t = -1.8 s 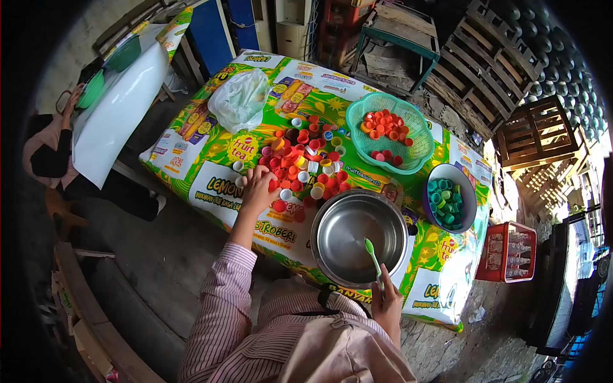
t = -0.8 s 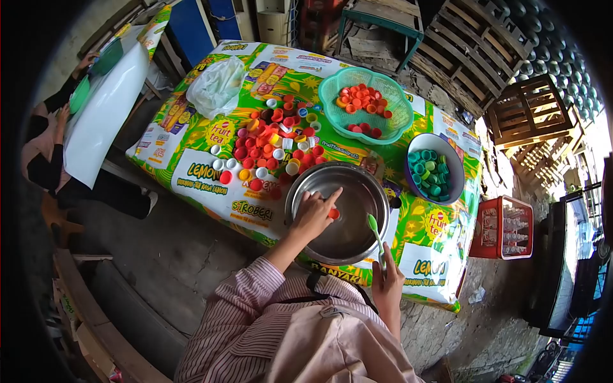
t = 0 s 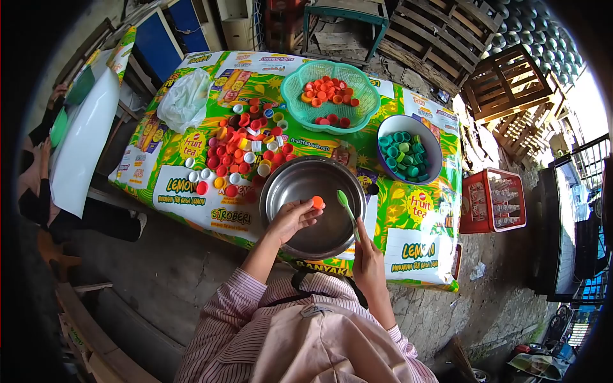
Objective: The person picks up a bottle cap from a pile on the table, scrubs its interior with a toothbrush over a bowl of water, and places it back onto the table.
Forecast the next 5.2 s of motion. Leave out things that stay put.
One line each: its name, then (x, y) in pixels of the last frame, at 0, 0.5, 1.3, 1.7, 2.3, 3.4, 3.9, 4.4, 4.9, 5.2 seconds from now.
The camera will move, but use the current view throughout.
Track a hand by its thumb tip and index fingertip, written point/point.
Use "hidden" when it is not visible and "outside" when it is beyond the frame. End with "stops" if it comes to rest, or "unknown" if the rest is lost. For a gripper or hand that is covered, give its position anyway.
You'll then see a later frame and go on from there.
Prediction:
green toothbrush: (351, 214) (338, 217) (340, 213) (329, 219) (314, 219) (319, 218) (323, 220) (345, 221) stops
orange bottle cap: (317, 202) (313, 201) (318, 205) (311, 202) (307, 201) (311, 201) (316, 201) (309, 207) (323, 162) (324, 93)
left hand: (310, 201)/(317, 201) (304, 201)/(313, 200) (310, 206)/(317, 204) (304, 201)/(312, 192) (298, 201)/(309, 194) (305, 199)/(314, 198) (310, 200)/(319, 195) (310, 215)/(315, 203) (321, 168)/(324, 162) (331, 92)/(325, 75)
right hand: (357, 245)/(362, 219) (346, 247)/(344, 219) (348, 243)/(347, 217) (336, 249)/(334, 221) (315, 250)/(318, 224) (321, 250)/(325, 225) (330, 254)/(333, 226) (345, 253)/(351, 227) stops

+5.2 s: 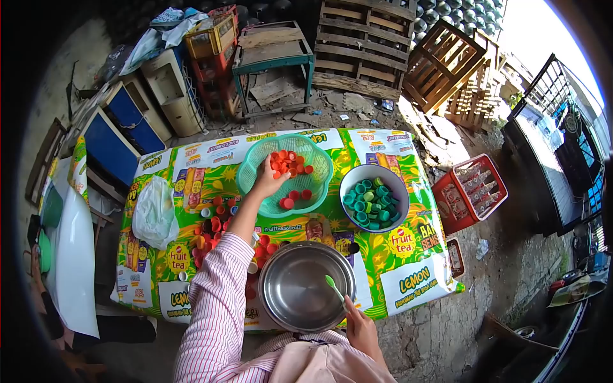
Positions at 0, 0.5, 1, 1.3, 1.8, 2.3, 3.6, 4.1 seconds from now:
green toothbrush: (340, 296) (334, 292) (326, 297) (328, 300) (341, 295) (351, 292) (330, 296) (329, 292)
left hand: (284, 172)/(272, 156) (222, 259)/(222, 253) (223, 279)/(223, 271) (218, 273)/(216, 268) (302, 293)/(305, 288) (314, 300)/(314, 289) (302, 288)/(312, 284) (310, 289)/(313, 290)
right hand: (348, 318)/(348, 297) (344, 313)/(342, 293) (339, 319)/(335, 300) (341, 322)/(336, 302) (352, 316)/(348, 297) (362, 313)/(360, 294) (349, 313)/(340, 296) (348, 308)/(339, 291)

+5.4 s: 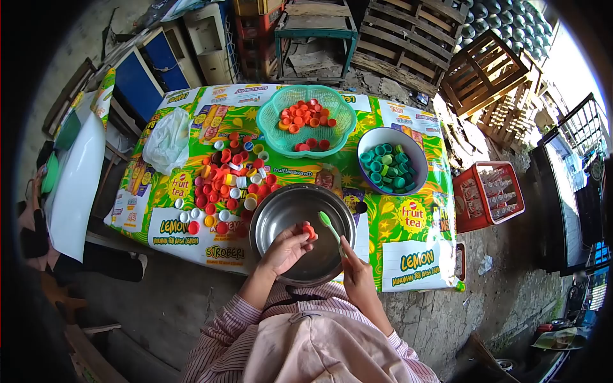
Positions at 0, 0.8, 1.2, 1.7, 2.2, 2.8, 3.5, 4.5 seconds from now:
green toothbrush: (335, 235) (330, 243) (332, 243) (324, 242) (329, 238) (324, 244) (322, 244) (330, 243)
left hand: (303, 233)/(308, 224) (304, 232)/(308, 223) (302, 231)/(306, 222) (302, 228)/(310, 216) (301, 231)/(313, 219) (300, 230)/(307, 217) (303, 229)/(310, 217) (312, 115)/(310, 111)
right hand: (345, 266)/(343, 239) (341, 272)/(339, 245) (342, 271)/(341, 246) (339, 272)/(333, 243) (339, 266)/(339, 240) (340, 269)/(335, 245) (335, 270)/(330, 247) (341, 268)/(338, 246)

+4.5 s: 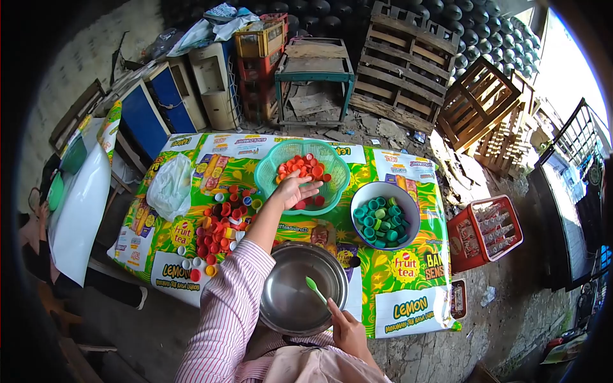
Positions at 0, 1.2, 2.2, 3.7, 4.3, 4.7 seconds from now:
green toothbrush: (323, 298) (316, 299) (333, 290) (309, 291) stops
left hand: (306, 175)/(305, 169) (221, 240)/(222, 226) (302, 292)/(313, 270) (287, 283)/(294, 280) (291, 283)/(296, 273) (292, 285)/(296, 272)
right hand: (333, 320)/(330, 301) (325, 320)/(325, 298) (335, 314)/(339, 292) (325, 317)/(317, 294) stops

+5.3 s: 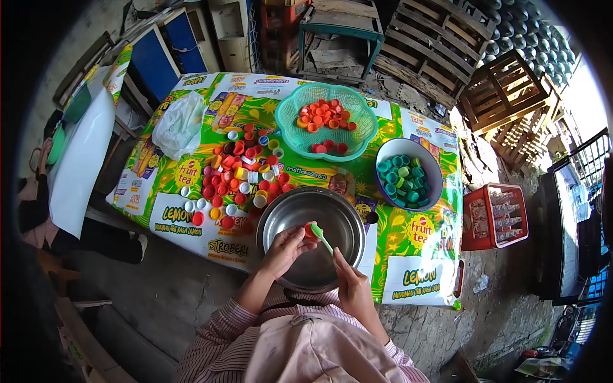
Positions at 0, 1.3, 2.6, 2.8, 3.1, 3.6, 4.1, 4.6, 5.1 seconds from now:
green toothbrush: (328, 246) (328, 247) (338, 246) (338, 248) (337, 247) (337, 245) (337, 244) (340, 244) (366, 239)
orange bottle cap: (311, 230) (308, 235) (323, 177) (332, 113) hidden hidden hidden hidden hidden
orange bottle cap: hidden hidden hidden hidden hidden hidden hidden (250, 168) (314, 238)
left hand: (301, 229)/(313, 224) (298, 221)/(314, 241) (319, 173)/(326, 173) (339, 110)/(338, 108) (309, 121)/(307, 116) (237, 183)/(233, 170) (233, 170)/(234, 162) (256, 185)/(246, 177) (314, 247)/(317, 235)
right hand: (338, 275)/(336, 250) (340, 276)/(337, 251) (345, 273)/(349, 249) (342, 274)/(347, 250) (342, 274)/(347, 249) (344, 271)/(347, 245) (344, 271)/(347, 245) (343, 271)/(349, 245) (358, 269)/(371, 244)

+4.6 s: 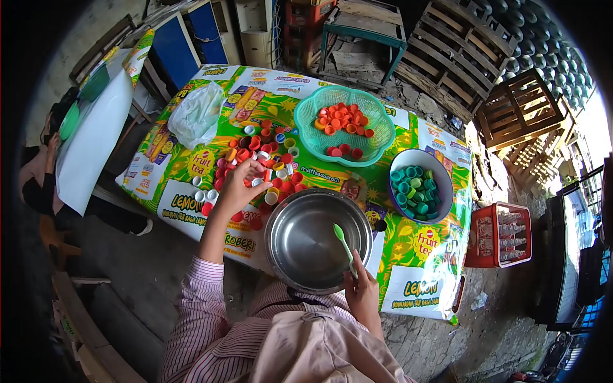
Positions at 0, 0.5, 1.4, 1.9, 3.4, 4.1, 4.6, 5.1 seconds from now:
green toothbrush: (347, 249) (373, 247) (357, 245) (341, 248) stops
orange bottle cap: (265, 165) (321, 240) (330, 232) (328, 237) (324, 232) stops
left hand: (270, 182)/(260, 173) (320, 249)/(325, 237) (322, 232)/(329, 235) (318, 234)/(324, 234) (318, 232)/(326, 227) (314, 232)/(322, 224) stops
right hand: (347, 276)/(356, 251) (362, 275)/(377, 252) (359, 275)/(366, 251) (347, 276)/(349, 251) stops

